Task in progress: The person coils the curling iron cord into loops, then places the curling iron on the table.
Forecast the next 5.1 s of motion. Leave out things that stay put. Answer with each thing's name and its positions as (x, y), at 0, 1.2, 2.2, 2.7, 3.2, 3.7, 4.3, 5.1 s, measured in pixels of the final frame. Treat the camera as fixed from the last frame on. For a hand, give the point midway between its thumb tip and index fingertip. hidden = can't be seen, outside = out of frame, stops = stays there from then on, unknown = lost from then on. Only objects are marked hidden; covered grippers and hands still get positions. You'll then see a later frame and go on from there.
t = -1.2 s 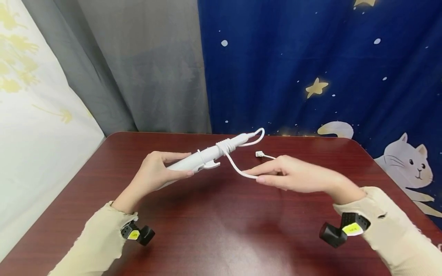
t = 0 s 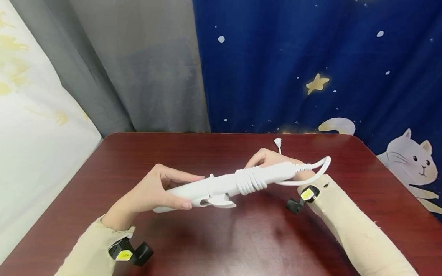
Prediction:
white curling iron with cord: (227, 185) (209, 204) (202, 160) (210, 160) (219, 174) (221, 207) (211, 213) (211, 179)
left hand: (193, 193) (195, 205) (184, 169) (188, 171) (193, 185) (191, 208) (190, 211) (196, 184)
right hand: (243, 177) (233, 179) (236, 168) (245, 180) (240, 180) (228, 184) (232, 181) (231, 173)

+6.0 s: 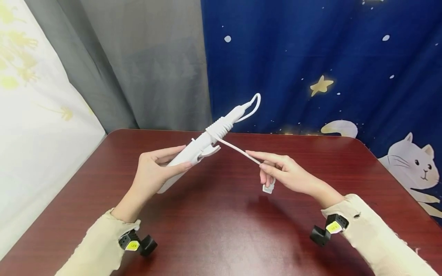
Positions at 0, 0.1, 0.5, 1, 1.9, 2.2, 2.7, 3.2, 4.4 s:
white curling iron with cord: (201, 145) (206, 146) (221, 157) (232, 176) (222, 224) (219, 208) (219, 187) (215, 167) (225, 181)
left hand: (184, 156) (187, 159) (200, 169) (204, 186) (201, 220) (204, 209) (205, 191) (196, 174) (199, 188)
right hand: (250, 161) (251, 163) (243, 170) unknown

